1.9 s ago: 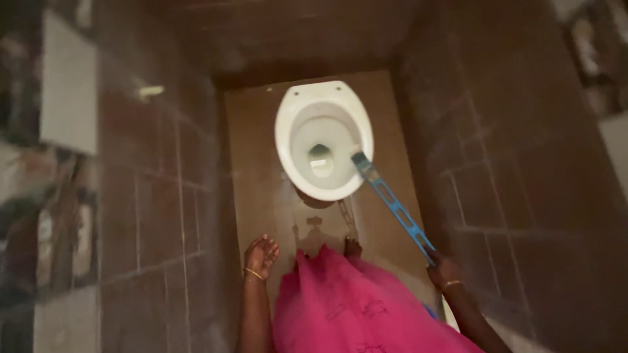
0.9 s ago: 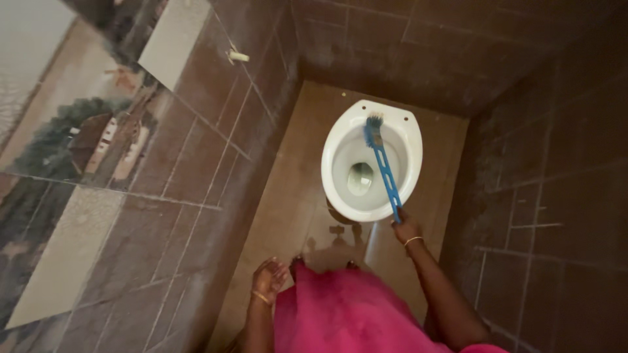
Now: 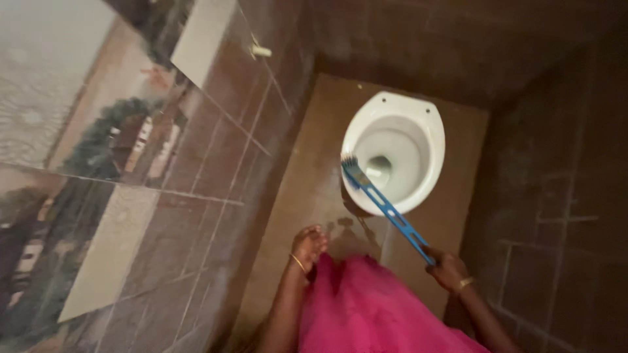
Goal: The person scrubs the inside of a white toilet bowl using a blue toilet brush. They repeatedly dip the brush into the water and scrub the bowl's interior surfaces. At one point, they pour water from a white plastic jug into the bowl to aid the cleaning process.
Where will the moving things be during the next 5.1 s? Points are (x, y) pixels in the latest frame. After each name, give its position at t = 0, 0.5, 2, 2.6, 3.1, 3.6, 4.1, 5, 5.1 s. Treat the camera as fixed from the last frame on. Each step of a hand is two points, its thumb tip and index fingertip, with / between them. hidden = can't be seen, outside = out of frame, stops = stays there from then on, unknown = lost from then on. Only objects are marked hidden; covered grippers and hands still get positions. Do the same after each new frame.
blue toilet brush: (387, 208) (389, 181) (398, 150) (418, 151) (392, 139) (366, 165) (371, 192) (401, 236) (412, 246)
left hand: (315, 229)/(318, 227) (312, 238)/(312, 233) (302, 238)/(303, 236) (297, 236)/(302, 234) (290, 230)/(295, 228) (313, 231)/(314, 228) (319, 244)/(319, 242) stops
right hand: (429, 268)/(424, 246) (422, 241)/(419, 220) (406, 204)/(408, 188) (396, 196)/(404, 183) (393, 182)/(398, 167) (376, 224)/(378, 202) (395, 256)/(393, 228) (449, 301)/(439, 273) (466, 313)/(454, 281)

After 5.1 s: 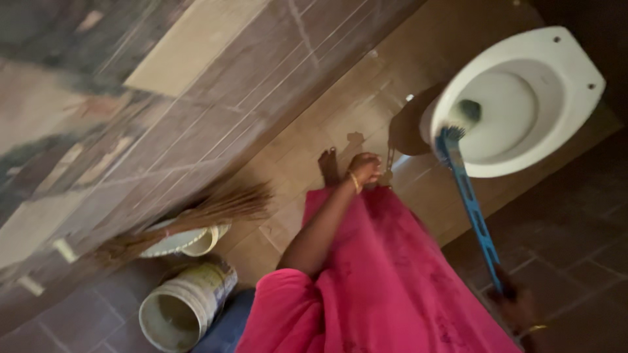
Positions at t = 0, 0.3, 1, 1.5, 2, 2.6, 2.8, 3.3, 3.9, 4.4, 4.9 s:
blue toilet brush: (471, 206) (463, 201) (486, 209) (524, 198) (517, 199) (517, 189) (545, 180) (562, 164) (544, 150) (511, 157) (492, 171)
left hand: (379, 160)/(379, 158) (383, 162)/(385, 163) (406, 147)/(407, 150) (413, 147)/(414, 147) (399, 145)/(401, 147) (388, 146)/(393, 147) (388, 146)/(393, 147) (387, 149)/(389, 150) (366, 159)/(366, 156) (364, 159)/(364, 157) (372, 158)/(371, 159)
right hand: (487, 286)/(493, 256) (473, 281)/(480, 261) (480, 267)/(492, 245) (504, 256)/(508, 253) (515, 251)/(517, 242) (523, 236)/(522, 223) (533, 235)/(534, 223) (558, 188)/(564, 187) (536, 184)/(546, 187) (504, 178)/(499, 195) (459, 211)/(472, 210)

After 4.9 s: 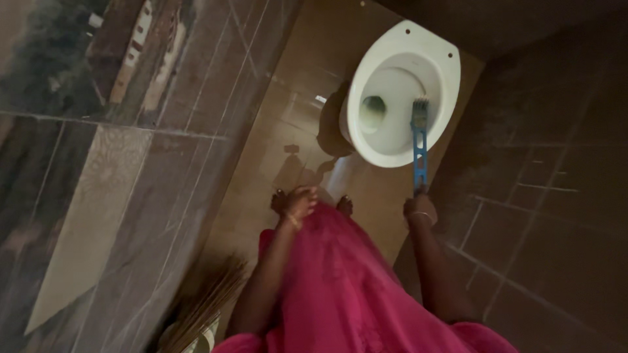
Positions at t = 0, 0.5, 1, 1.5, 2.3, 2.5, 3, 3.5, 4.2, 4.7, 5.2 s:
blue toilet brush: (420, 153) (402, 161) (395, 142) (395, 143) (403, 143) (394, 152) (392, 156) (388, 158) (363, 171) (349, 147) (371, 147)
white and green plastic jug: hidden hidden hidden hidden hidden hidden hidden hidden (404, 273) (411, 266) (388, 282)
left hand: (313, 189)/(313, 188) (308, 185)/(311, 186) (292, 191)/(295, 192) (293, 188)/(295, 190) (304, 190)/(307, 191) (306, 187)/(309, 188) (307, 187)/(309, 189) (339, 183)/(340, 184) (353, 194)/(356, 189) (321, 179)/(327, 168) (335, 179)/(343, 171)
right hand: (409, 200)/(420, 193) (382, 196)/(384, 200) (371, 175)/(374, 181) (375, 175)/(373, 181) (381, 175)/(378, 183) (372, 179)/(370, 185) (369, 178)/(364, 185) (364, 176)/(361, 182) (363, 233)/(360, 232) (392, 274)/(392, 264) (376, 298)/(373, 294)

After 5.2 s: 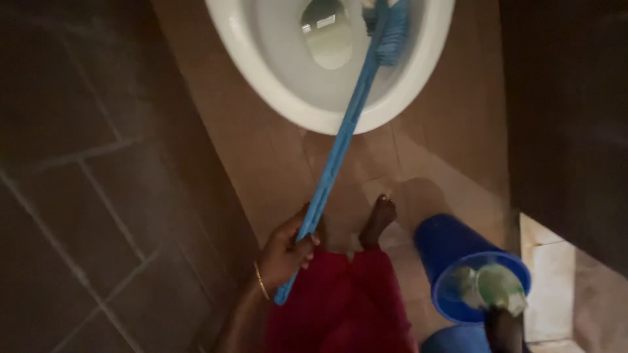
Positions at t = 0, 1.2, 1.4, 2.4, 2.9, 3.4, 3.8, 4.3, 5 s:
blue toilet brush: (342, 142) (343, 145) (340, 127) (317, 117) (356, 112) (341, 112) (345, 135) (354, 125) (359, 93)
white and green plastic jug: (494, 286) (443, 231) (439, 191) (345, 120) (479, 248) (473, 300) (466, 298) (487, 303) (478, 208)
left hand: (311, 243)/(319, 216) (329, 231)/(334, 195) (337, 198)/(344, 173) (328, 190)/(321, 159) (356, 201)/(352, 163) (320, 210)/(324, 179) (320, 237)/(324, 223) (338, 212)/(343, 195) (358, 182)/(359, 183)
right hand: (484, 306)/(478, 298) (503, 275)/(509, 268) (508, 287)/(514, 280) (389, 122)/(407, 102) (510, 249)/(520, 248) (461, 304)/(465, 304) (462, 297)/(457, 292) (479, 297)/(477, 289) (485, 247)/(486, 234)

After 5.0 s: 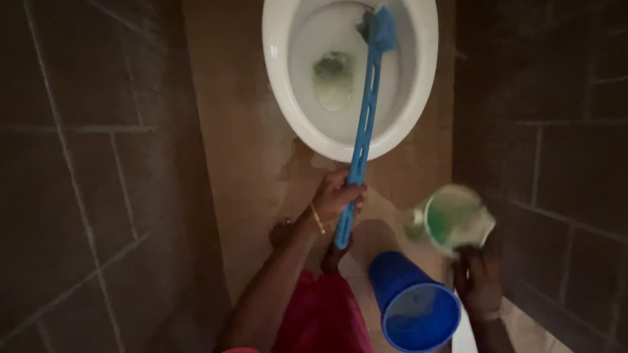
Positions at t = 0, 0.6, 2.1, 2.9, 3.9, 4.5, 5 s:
blue toilet brush: (366, 125) (385, 130) (363, 113) (368, 148) (360, 126) (377, 180) (363, 199)
white and green plastic jug: (453, 222) (457, 259) (444, 261) (447, 242) (460, 282) (467, 291) (469, 305)
left hand: (359, 196)/(359, 197) (361, 221)/(365, 201) (358, 175)/(363, 168) (364, 200)/(365, 197) (361, 193)/(363, 192) (371, 230)/(375, 216) (351, 260)/(359, 238)
right hand: (458, 261)/(459, 250) (461, 295)/(463, 286) (461, 285)/(465, 271) (456, 251)/(464, 243) (460, 299)/(467, 292) (463, 316)/(470, 308) (454, 324)/(459, 319)

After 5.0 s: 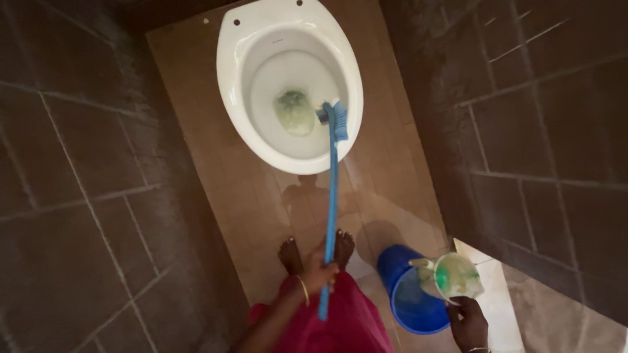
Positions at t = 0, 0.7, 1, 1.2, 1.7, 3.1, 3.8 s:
blue toilet brush: (333, 204) (311, 189) (280, 206) (268, 209) (298, 203) (293, 124) (311, 123)
white and green plastic jug: (452, 277) (438, 311) (424, 303) (407, 303) (429, 302) hidden hidden
left hand: (335, 261)/(338, 239) (299, 245)/(302, 228) (257, 262)/(260, 234) (255, 251)/(258, 235) (315, 233)/(304, 232) (291, 230)/(282, 222) (272, 324)/(270, 310)
right hand: (448, 300)/(452, 294) (424, 316)/(431, 313) (421, 313)/(421, 311) (408, 300)/(406, 299) (319, 226)/(313, 229) (303, 148)/(296, 152) (327, 136)/(326, 140)

